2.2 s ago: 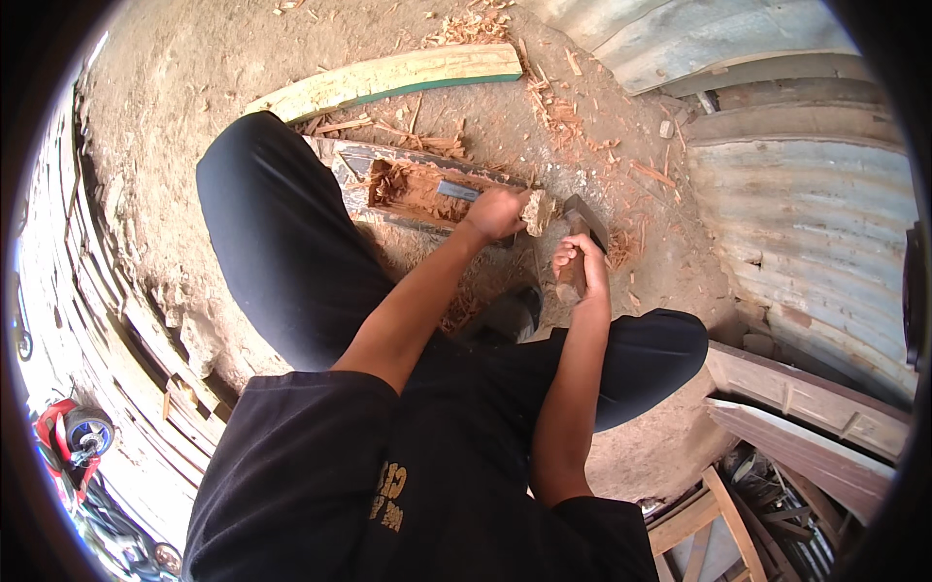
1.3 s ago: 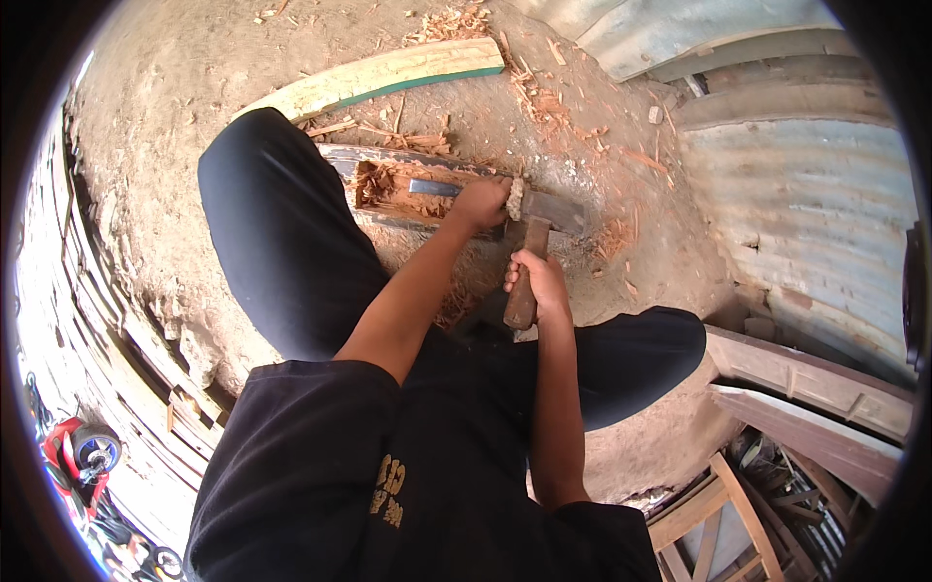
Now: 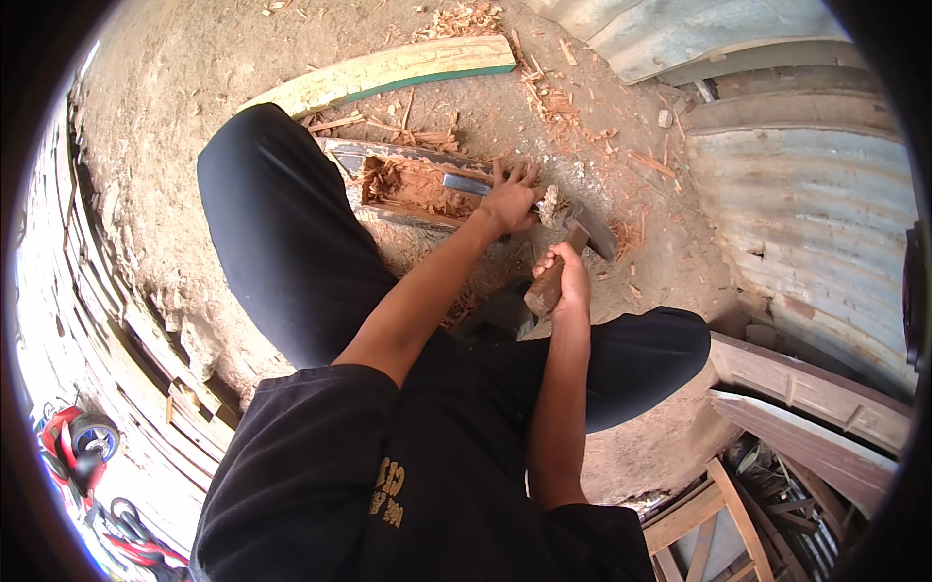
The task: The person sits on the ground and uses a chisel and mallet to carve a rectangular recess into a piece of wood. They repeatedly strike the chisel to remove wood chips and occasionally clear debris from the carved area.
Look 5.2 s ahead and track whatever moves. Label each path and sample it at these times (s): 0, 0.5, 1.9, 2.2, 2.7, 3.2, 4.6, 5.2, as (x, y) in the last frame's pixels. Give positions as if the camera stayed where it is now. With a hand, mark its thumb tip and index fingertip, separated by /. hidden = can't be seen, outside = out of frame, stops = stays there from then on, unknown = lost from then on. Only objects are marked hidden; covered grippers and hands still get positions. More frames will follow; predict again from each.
steel chisel with frayed handle end: (499, 192) (485, 190) (475, 187) (472, 186) (467, 188) (495, 176) (528, 164) (492, 162)
metal-headed mallet with wooden handle: (572, 250) (556, 253) (542, 254) (539, 250) (536, 250) (578, 237) (699, 226) (686, 203)
left hand: (525, 220)/(542, 188) (512, 210)/(521, 185) (502, 208)/(524, 173) (499, 206)/(522, 171) (447, 247)/(495, 175) (479, 219)/(522, 164) (585, 180)/(555, 147) (540, 167)/(540, 146)
right hand: (551, 245)/(551, 248) (536, 243)/(538, 250) (527, 250)/(528, 255) (523, 244)/(526, 250) (520, 245)/(520, 252) (561, 236)/(558, 239) (690, 225)/(682, 219) (676, 214)/(663, 203)

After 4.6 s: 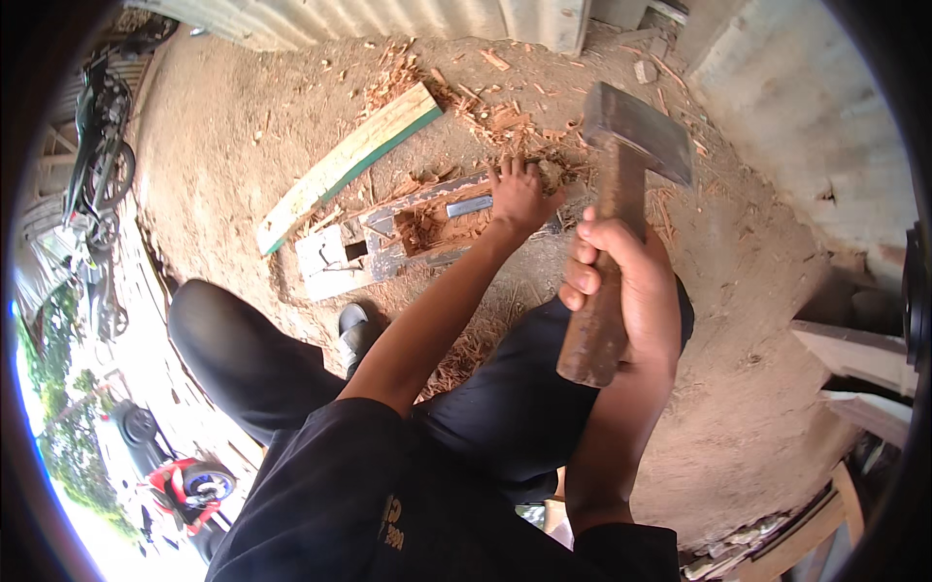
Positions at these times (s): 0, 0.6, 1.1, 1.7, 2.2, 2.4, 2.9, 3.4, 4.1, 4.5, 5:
steel chisel with frayed handle end: (499, 196) (475, 206) (521, 217) (513, 210) (515, 217) (522, 216) (522, 206) (520, 203) (510, 203) (521, 211) (517, 208)
metal-headed mallet with wooden handle: (619, 211) (554, 192) (551, 178) (672, 250) (653, 271) (654, 237) (604, 239) (602, 232) (608, 240) (618, 244) (621, 245)
left hand: (567, 190)/(528, 165) (528, 191)/(520, 168) (570, 238)/(561, 195) (560, 220)/(556, 189) (562, 230)/(558, 202) (573, 224)/(567, 195) (562, 216)/(555, 186) (572, 221)/(560, 155) (567, 214)/(551, 166) (572, 228)/(560, 190) (568, 221)/(556, 182)
right hand: (589, 220)/(588, 212) (512, 225)/(516, 210) (507, 239)/(529, 222) (637, 297)/(653, 289) (632, 301)/(641, 295) (632, 269)/(641, 260) (587, 264)/(591, 260) (586, 252)/(593, 252) (590, 258)/(595, 258) (600, 259)/(603, 259) (602, 264)/(606, 261)

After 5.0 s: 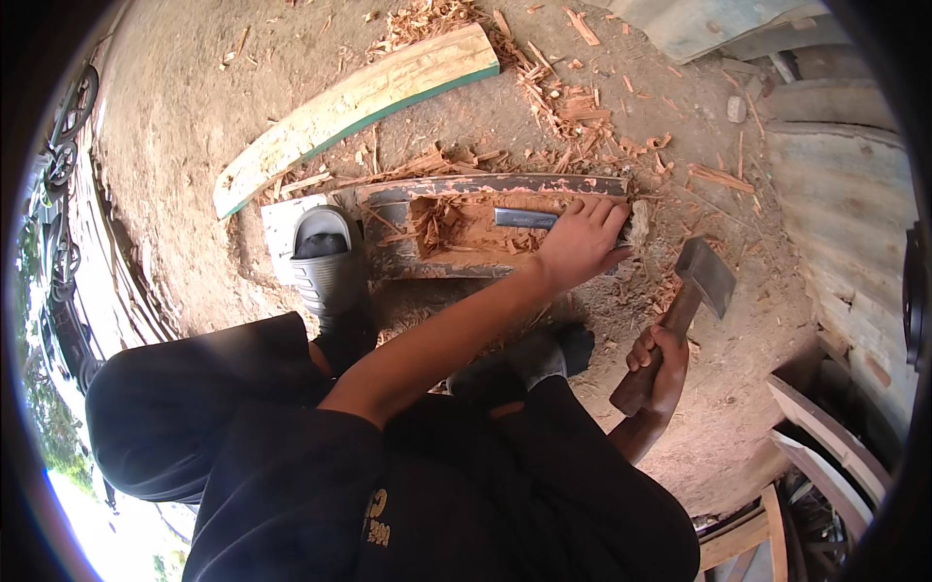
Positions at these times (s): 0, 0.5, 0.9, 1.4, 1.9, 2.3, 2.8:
metal-headed mallet with wooden handle: (681, 313) (668, 310) (665, 312) (667, 313) (663, 310) (646, 302) (657, 299)
left hand: (623, 256)/(624, 209) (606, 260)/(613, 217) (604, 251)/(612, 208) (593, 236)/(602, 213) (600, 237)/(608, 213) (594, 234)/(602, 212) (594, 233)/(604, 204)
right hand: (658, 328)/(658, 321) (641, 331)/(643, 323) (640, 333)/(641, 324) (641, 335)/(643, 325) (637, 334)/(639, 324) (611, 330)/(617, 322) (626, 322)/(632, 317)

